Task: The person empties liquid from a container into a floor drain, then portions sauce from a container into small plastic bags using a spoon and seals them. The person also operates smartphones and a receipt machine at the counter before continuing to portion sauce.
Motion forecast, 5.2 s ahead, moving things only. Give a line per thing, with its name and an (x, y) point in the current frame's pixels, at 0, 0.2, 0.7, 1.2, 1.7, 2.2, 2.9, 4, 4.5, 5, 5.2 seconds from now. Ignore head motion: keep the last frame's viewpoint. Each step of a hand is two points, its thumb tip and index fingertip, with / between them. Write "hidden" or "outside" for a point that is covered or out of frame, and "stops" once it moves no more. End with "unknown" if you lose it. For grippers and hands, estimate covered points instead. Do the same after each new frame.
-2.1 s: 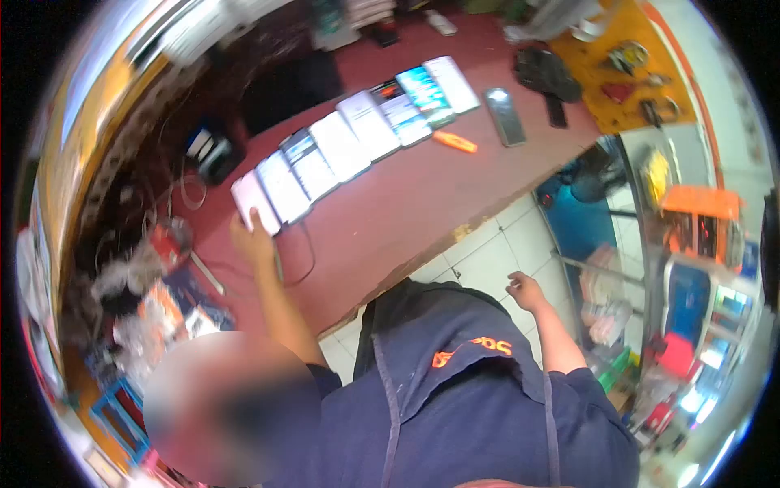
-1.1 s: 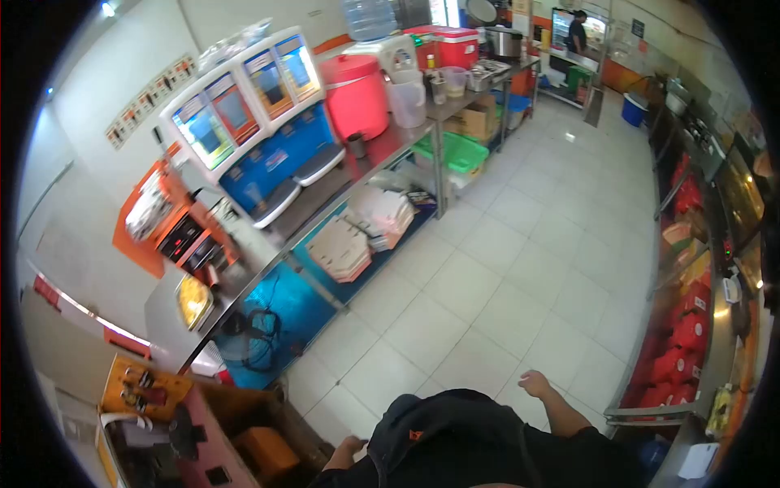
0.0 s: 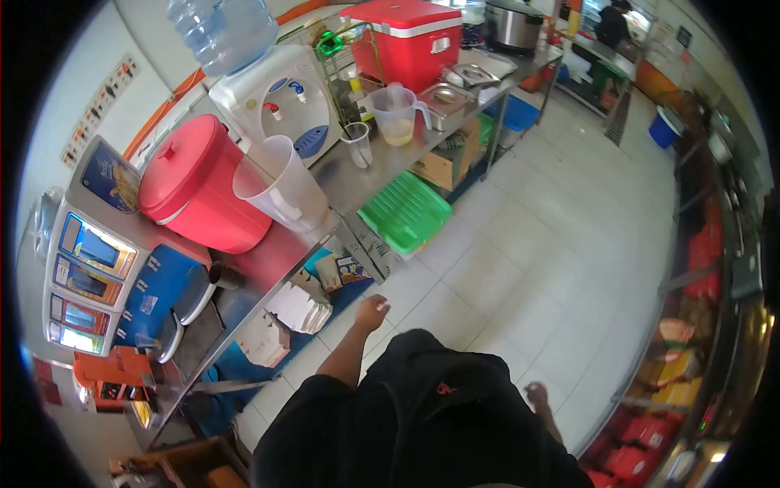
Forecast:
large translucent pitcher with metal tongs: (283, 185) (283, 185) (283, 172) (280, 135) (373, 28) (557, 43) (619, 65) (624, 46) (621, 53) (609, 44) (612, 44)
small clear measuring jug: (395, 116) (395, 116) (394, 113) (398, 127) (535, 144) (638, 179) (667, 154) (654, 112) (631, 124) (617, 134) (616, 133)
left hand: (390, 307)/(384, 301) (319, 235)/(305, 237) (274, 184)/(286, 194) (272, 150)/(287, 170) (369, 34)/(361, 45) (544, 29)/(547, 39) (614, 55)/(615, 61) (619, 41)/(620, 46) (619, 48)/(613, 48) (596, 55)/(594, 55) (596, 54)/(593, 54)
right hand: (521, 390)/(526, 385) (558, 277)/(562, 272) (415, 103)/(420, 91) (425, 109)/(429, 113) (558, 126)/(558, 131) (649, 180)/(649, 183) (673, 150)/(672, 153) (657, 106)/(659, 108) (636, 117)/(638, 120) (623, 126)/(625, 131) (622, 125)/(623, 130)

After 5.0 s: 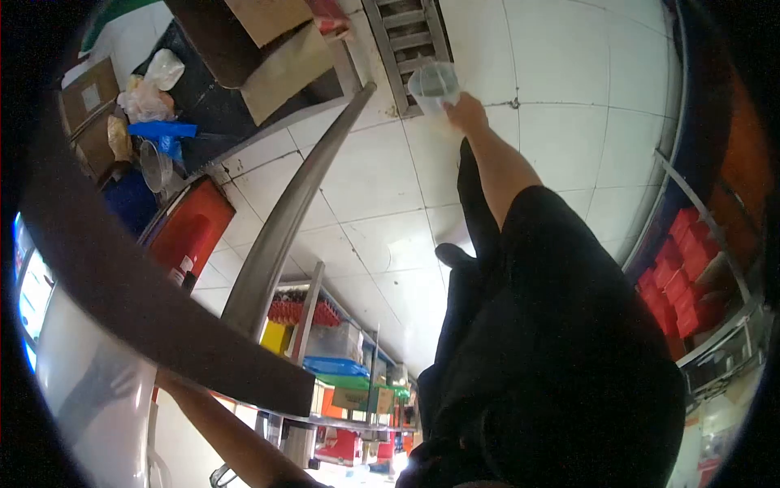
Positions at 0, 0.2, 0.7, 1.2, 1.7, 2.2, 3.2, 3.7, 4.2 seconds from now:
large translucent pitcher with metal tongs: (95, 409) (91, 423) (95, 425) hidden (96, 414) stops
small clear measuring jug: (435, 93) (431, 89) (426, 92) (429, 76) (479, 102) (428, 358) (399, 448) (369, 480) (341, 472)
left hand: (148, 336)/(147, 328) (150, 340)/(150, 332) (148, 338)/(148, 330) (145, 332)/(143, 326) (224, 325)/(204, 326) (470, 436)/(476, 433) (472, 406)/(477, 400) (472, 420)/(476, 416) (446, 422)/(448, 418)
right hand: (442, 101)/(461, 98) (434, 91)/(452, 91) (421, 72)/(441, 76) (420, 34)/(448, 40) (518, 146)/(527, 134) (421, 320)/(420, 307) (396, 447)/(393, 445) (368, 476)/(366, 475) (342, 472)/(338, 470)

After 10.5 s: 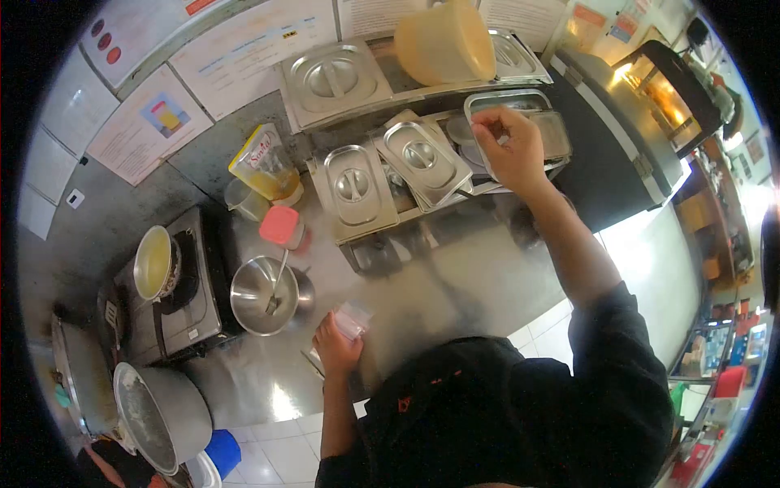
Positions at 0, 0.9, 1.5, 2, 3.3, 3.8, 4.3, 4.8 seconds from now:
steel pan lid: (420, 156) (430, 149) (559, 230) (425, 162) (408, 166) stops
square steel container with lid: (512, 56) (512, 56) hidden hidden (504, 52) (503, 53) (498, 49) (531, 26)
left hand: (357, 337)/(330, 312) (356, 345)/(338, 329) (360, 319)/(354, 309) (368, 327)/(364, 319) (434, 332)/(432, 325) (470, 324)/(472, 316) (461, 333)/(461, 323) (464, 329)/(463, 323)
right hand: (474, 132)/(475, 125) (444, 147)/(439, 131) (555, 223)/(548, 210) (431, 153)/(428, 151) (524, 57)/(523, 55) (510, 59)/(512, 62) (508, 45)/(505, 47) (546, 28)/(546, 32)

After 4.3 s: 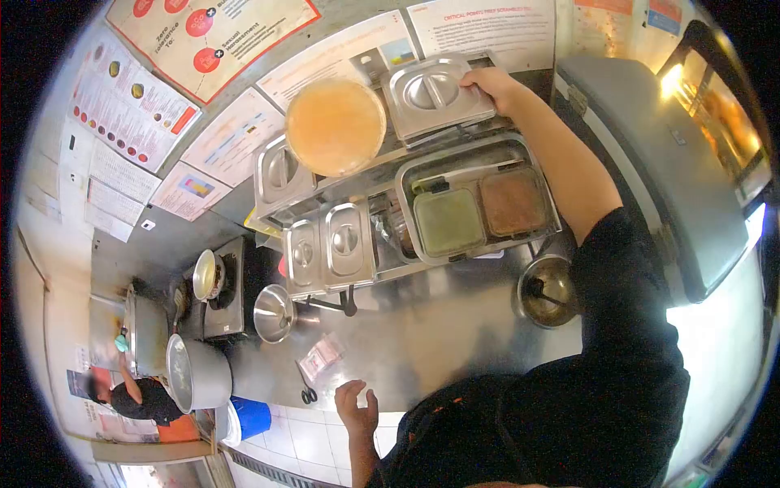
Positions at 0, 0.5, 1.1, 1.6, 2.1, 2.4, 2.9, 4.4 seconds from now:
square steel container with lid: (435, 93) (451, 49) (426, 331) (389, 370) (391, 367) (398, 359) (490, 326) (535, 321)
steel bowl with black ladle: (548, 292) (548, 292) (548, 292) (548, 292) (548, 292) (548, 292) (581, 314) (305, 358)
left hand: (369, 392)/(364, 385) (369, 390)/(364, 385) (373, 402)/(367, 395) (331, 418)/(331, 404) (352, 386)/(350, 376) (364, 362)/(373, 351) (463, 332)/(456, 317) (294, 370)/(293, 363)
right hand: (458, 80)/(458, 83) (490, 41)/(492, 47) (465, 307)/(459, 304) (401, 357)/(399, 350) (419, 351)/(419, 355) (548, 326)/(550, 327) (591, 339)/(593, 339) (399, 380)/(398, 369)

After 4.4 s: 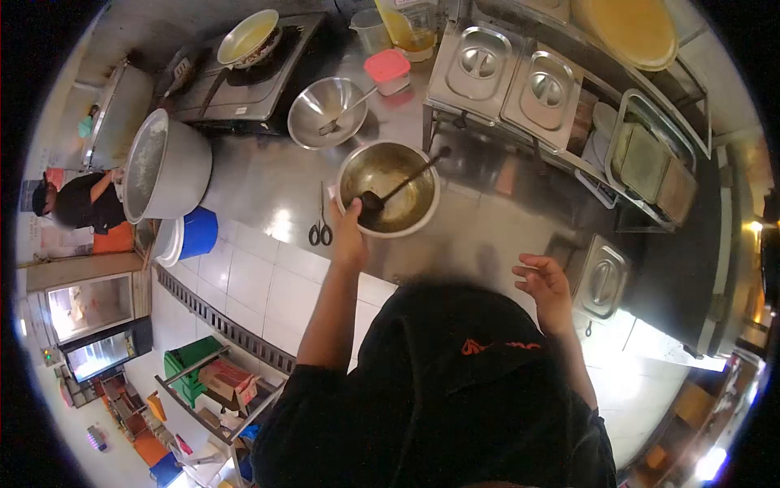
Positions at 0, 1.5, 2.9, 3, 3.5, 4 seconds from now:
steel bowl with black ladle: (389, 189) (392, 136) stops
white digital kitchen scale: (597, 177) hidden (562, 200) (560, 211) (514, 236) (501, 241)
small white bowl: hidden hidden hidden hidden (560, 217) (554, 239)
clear tray of sauce packets: hidden (569, 120) (545, 147) (530, 161) (462, 195) (446, 190)
left hand: (359, 199)/(351, 188) (523, 178)/(519, 159) (516, 148)/(508, 131) (503, 161)/(496, 141) (435, 221)/(444, 204) (419, 206)/(414, 194)
right hand: (528, 275)/(526, 260) (586, 152)/(602, 140) (572, 187)/(600, 180) (570, 200)/(600, 199) (524, 244)/(558, 233) (521, 265)/(547, 261)

